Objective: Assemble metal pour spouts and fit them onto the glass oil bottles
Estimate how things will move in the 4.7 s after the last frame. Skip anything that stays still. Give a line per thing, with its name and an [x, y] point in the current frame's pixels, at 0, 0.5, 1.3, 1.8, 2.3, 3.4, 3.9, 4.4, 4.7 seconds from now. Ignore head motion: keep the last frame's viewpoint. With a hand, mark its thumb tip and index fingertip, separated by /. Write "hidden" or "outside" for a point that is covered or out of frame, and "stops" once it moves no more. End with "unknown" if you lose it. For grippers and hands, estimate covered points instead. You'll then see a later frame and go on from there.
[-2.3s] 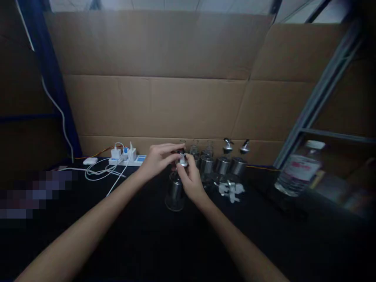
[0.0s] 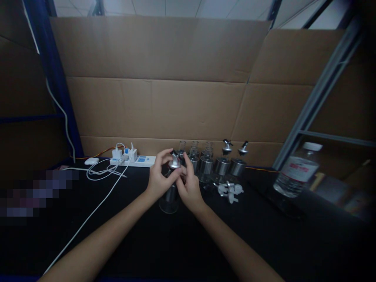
glass oil bottle with steel sleeve: [170, 193] [168, 191] [166, 165] [171, 160] [166, 159] stops
metal pour spout: [175, 161] [173, 160] [165, 144] [170, 141] stops
glass oil bottle with steel sleeve: [206, 166] [206, 166] hidden hidden [206, 166] [164, 172] [153, 168] [150, 166] [150, 166]
metal pour spout: hidden hidden hidden hidden hidden hidden hidden [209, 168] [173, 174]
left hand: [180, 168]/[172, 150] [178, 166]/[170, 149] [168, 156]/[164, 143] [175, 158]/[167, 142] [170, 181]/[165, 165] [170, 182]/[161, 162] [161, 172]/[151, 161] [153, 164]/[146, 149] [170, 176]/[172, 165]
right hand: [175, 175]/[185, 153] [171, 177]/[177, 157] [197, 162]/[204, 147] [204, 162]/[204, 153] [204, 162]/[202, 154] [175, 176]/[164, 166] [224, 184]/[217, 184] [210, 169]/[209, 168] [177, 177]/[174, 177]

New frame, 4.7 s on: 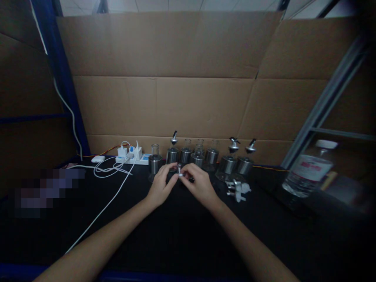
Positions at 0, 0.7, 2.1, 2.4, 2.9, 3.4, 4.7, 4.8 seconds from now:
metal pour spout: [180, 172] [174, 181] [175, 183] [178, 186] [179, 187] [171, 178] stops
left hand: [177, 174]/[178, 163] [178, 182]/[181, 174] [180, 184]/[183, 180] [183, 188]/[187, 186] [182, 188]/[187, 187] [176, 179]/[179, 175] stops
right hand: [183, 175]/[181, 175] [195, 183]/[196, 184] [180, 186]/[183, 185] [181, 191]/[184, 184] [180, 191]/[184, 187] [195, 171]/[195, 174] [180, 180]/[180, 177] [180, 180]/[179, 177]

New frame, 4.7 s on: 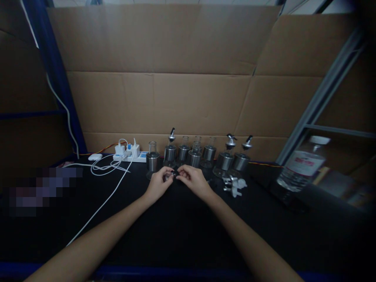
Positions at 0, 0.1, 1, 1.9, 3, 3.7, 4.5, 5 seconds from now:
left hand: [173, 176]/[175, 172] [173, 175]/[175, 171] [176, 176]/[177, 170] [175, 174]/[177, 170] [176, 175]/[178, 178] [175, 174]/[177, 179] [174, 172]/[175, 174] [176, 173]/[176, 174]
right hand: [178, 177]/[178, 174] [178, 177]/[177, 173] [175, 178]/[176, 170] [176, 183]/[176, 171] [174, 185]/[173, 174] [174, 183]/[172, 174] [202, 170]/[200, 169] [228, 178]/[229, 178]

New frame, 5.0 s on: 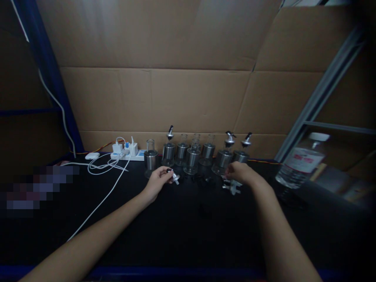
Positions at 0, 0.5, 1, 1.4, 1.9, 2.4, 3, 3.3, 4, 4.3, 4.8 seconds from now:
black rubber spout stopper: hidden hidden [207, 174] [188, 173] [186, 170] [181, 172] [181, 178] [180, 178] [179, 174] [178, 179] [178, 180]
left hand: [175, 172]/[174, 172] [174, 171]/[173, 171] [173, 171]/[173, 171] [173, 171]/[172, 169] [179, 177]/[177, 174] [178, 178]/[177, 173] [178, 180]/[180, 178] [178, 181]/[179, 178] [177, 177]/[178, 173] [176, 180]/[177, 180] [176, 181]/[177, 179]
right hand: [227, 176]/[228, 175] [216, 181]/[211, 173] [208, 179]/[205, 172] [186, 180]/[187, 172] [187, 174]/[182, 166] [185, 172]/[176, 169] [183, 179]/[181, 176] [182, 181]/[181, 177] [179, 175]/[179, 172] [182, 181]/[177, 177] [179, 182]/[178, 180]

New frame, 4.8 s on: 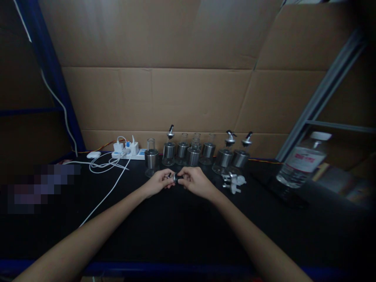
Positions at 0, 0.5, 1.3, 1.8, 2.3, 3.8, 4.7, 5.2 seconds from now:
glass oil bottle with steel sleeve: [152, 159] [152, 159] [152, 159] [152, 159] [152, 159] [152, 159] [165, 172] [165, 173]
metal pour spout: [173, 178] [177, 176] [176, 177] [174, 172] [174, 175] [186, 165] [165, 142] [167, 144]
left hand: [176, 180]/[177, 178] [177, 178]/[179, 173] [177, 179]/[180, 175] [175, 175]/[176, 169] [174, 175]/[177, 171] [158, 159]/[147, 147] [172, 174]/[166, 159] [171, 175]/[165, 158]
right hand: [180, 180]/[178, 179] [181, 174]/[181, 172] [180, 180]/[180, 176] [181, 174]/[179, 167] [180, 175]/[180, 172] [181, 166]/[183, 158] [162, 141]/[162, 143] [164, 145]/[163, 146]

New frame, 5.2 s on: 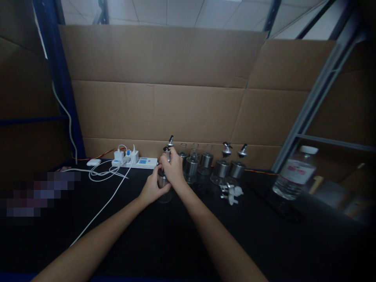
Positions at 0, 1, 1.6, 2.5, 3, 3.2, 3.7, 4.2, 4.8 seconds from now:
glass oil bottle with steel sleeve: [164, 183] [164, 181] [164, 183] [164, 184] [163, 183] [164, 183] [164, 183] [165, 182] [159, 167]
metal pour spout: [167, 154] [168, 154] [168, 155] [167, 155] [167, 157] [167, 157] [167, 157] [167, 156] [161, 147]
left hand: [170, 184]/[164, 167] [170, 185]/[165, 166] [165, 153]/[173, 144] [166, 155]/[169, 147] [164, 148]/[168, 145] [166, 147]/[173, 146] [167, 147]/[176, 151] [170, 169]/[168, 157] [165, 170]/[159, 165]
right hand: [164, 155]/[163, 156] [164, 155]/[163, 156] [163, 154]/[163, 151] [166, 156]/[165, 150] [173, 150]/[164, 149] [173, 150]/[164, 151] [174, 154]/[164, 154] [185, 153]/[178, 151] [187, 163]/[194, 157]

